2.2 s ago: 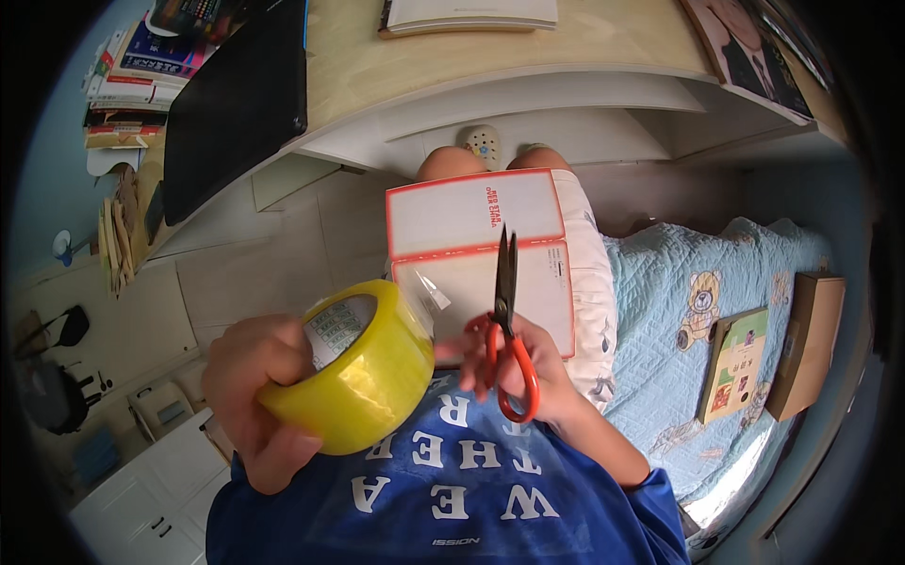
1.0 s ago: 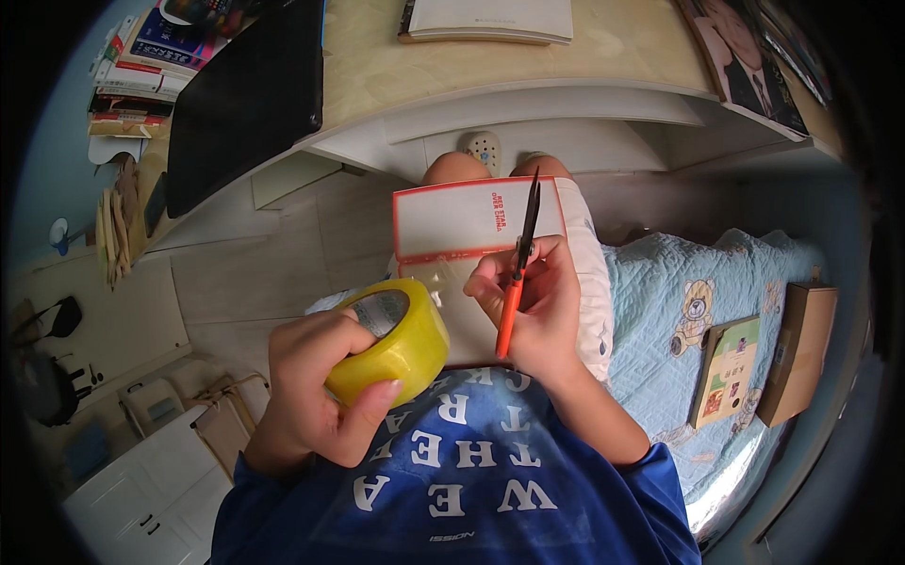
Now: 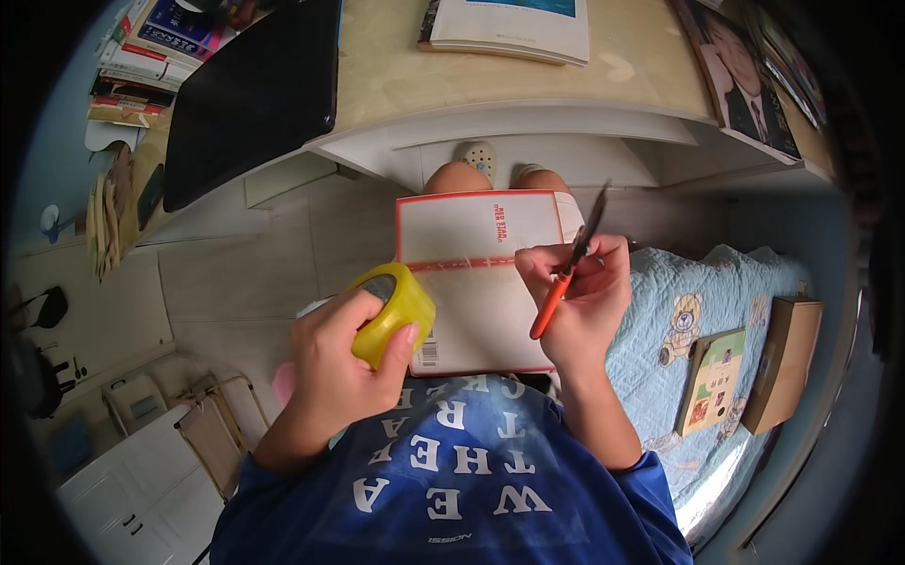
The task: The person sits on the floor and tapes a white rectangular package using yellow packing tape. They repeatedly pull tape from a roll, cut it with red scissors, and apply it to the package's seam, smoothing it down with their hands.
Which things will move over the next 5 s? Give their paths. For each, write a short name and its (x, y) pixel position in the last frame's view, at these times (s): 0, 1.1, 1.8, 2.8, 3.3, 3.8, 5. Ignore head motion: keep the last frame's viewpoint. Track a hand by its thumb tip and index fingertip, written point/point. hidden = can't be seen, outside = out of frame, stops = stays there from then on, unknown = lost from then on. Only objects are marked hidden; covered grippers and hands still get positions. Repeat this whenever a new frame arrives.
yellow packing tape roll: (387, 315) (397, 325) (130, 311) (245, 542) (184, 296) (139, 110) hidden
red-handled scissors: (571, 266) (555, 253) (398, 335) (674, 248) (657, 203) (634, 259) (440, 294)
left hand: (413, 332)/(385, 325) (401, 336)/(370, 347) (175, 351)/(110, 374) unknown
right hand: (521, 256)/(575, 247) (522, 256)/(559, 237) (381, 377)/(380, 332) (563, 238)/(652, 164) (561, 181)/(639, 138) (542, 212)/(632, 189) (366, 298)/(433, 263)

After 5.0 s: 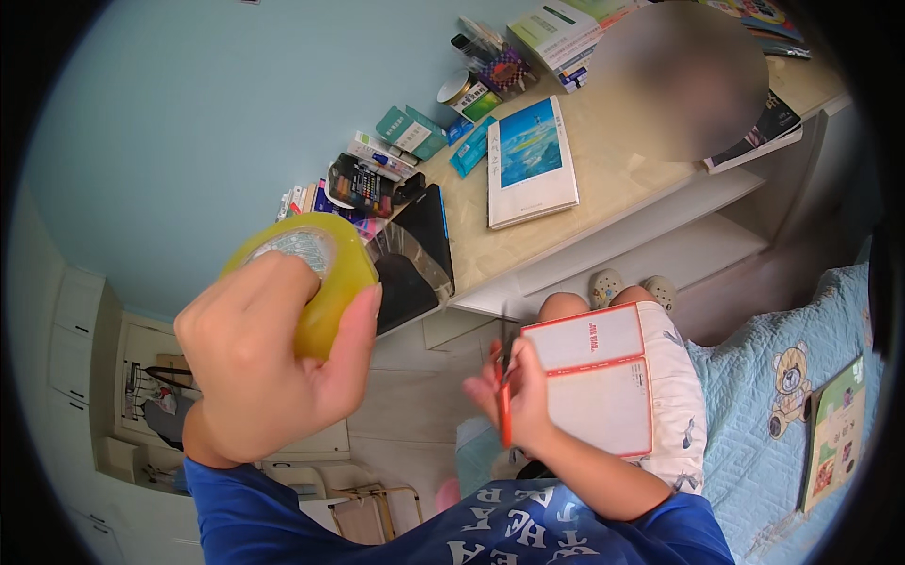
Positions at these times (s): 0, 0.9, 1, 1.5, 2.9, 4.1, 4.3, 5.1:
yellow packing tape roll: (305, 280) (336, 328) (337, 327) (338, 324) (336, 337) (432, 326) (449, 330) (442, 360)
red-handled scissors: (503, 384) (437, 376) (438, 372) (438, 371) (434, 369) (670, 153) (661, 147) (630, 156)
clear tape strip: hidden hidden hidden hidden (409, 274) (479, 273) (495, 265) (469, 325)
left hand: (358, 295)/(313, 300) (351, 358)/(303, 363) (354, 358)/(307, 362) (357, 354)/(313, 365) (370, 363)/(323, 363) (402, 351)/(395, 343) (418, 361)/(417, 348) (410, 392)/(422, 374)
right hand: (458, 385)/(497, 366) (383, 428)/(428, 359) (383, 427)/(426, 355) (384, 426)/(424, 351) (395, 401)/(448, 375) (695, 173)/(694, 144) (689, 136)/(653, 91) (501, 314)/(505, 295)

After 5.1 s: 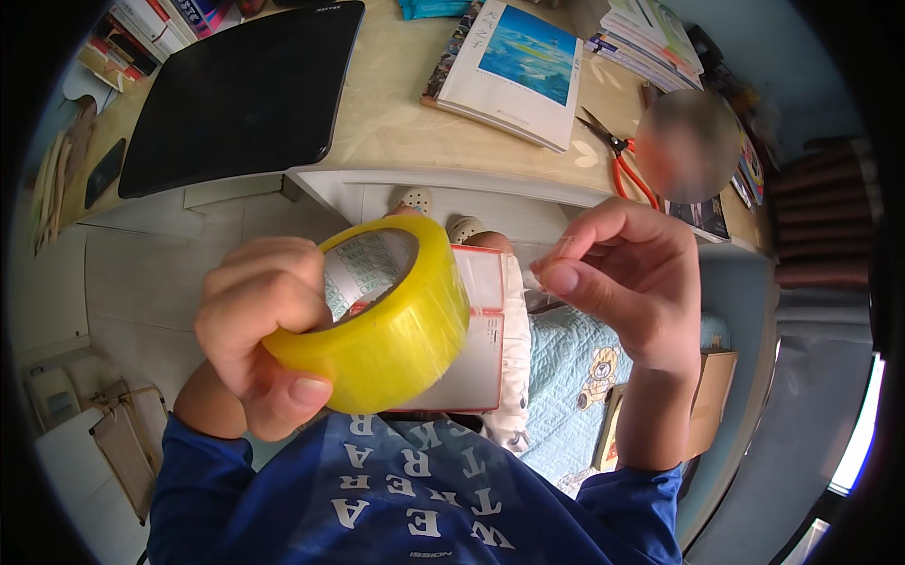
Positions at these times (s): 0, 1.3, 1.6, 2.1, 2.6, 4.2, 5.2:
yellow packing tape roll: (371, 314) (256, 100) stops
white book with red border: (460, 332) (460, 332) (460, 332) (460, 332) (460, 332) (460, 332) (422, 338)
clear tape strip: (498, 282) (579, 295) (554, 318) (472, 384) (472, 337) (606, 353) (583, 350)
left hand: (330, 395)/(308, 329) (290, 105)/(257, 108) (403, 237)/(366, 199) (444, 375)/(438, 372) (450, 323)/(444, 323) (483, 343)/(489, 314) (499, 331)/(500, 328)
right hand: (547, 281)/(558, 255) (615, 309)/(630, 304) (588, 328)/(602, 331) (503, 380)/(516, 381) (498, 337)/(504, 339) (612, 358)/(610, 360) (594, 356)/(593, 357)

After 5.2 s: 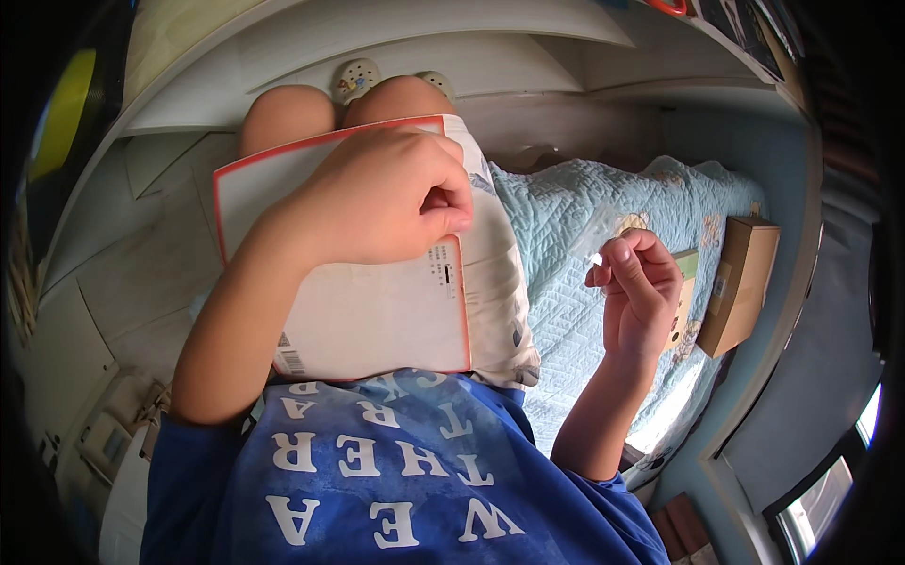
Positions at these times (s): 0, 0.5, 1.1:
clear tape strip: (600, 233) (597, 239) (521, 364)
left hand: (454, 221)/(455, 216) (388, 170)/(375, 146) (386, 167)/(359, 140)
right hand: (617, 244)/(617, 245) (615, 250)/(613, 250) (524, 345)/(553, 326)

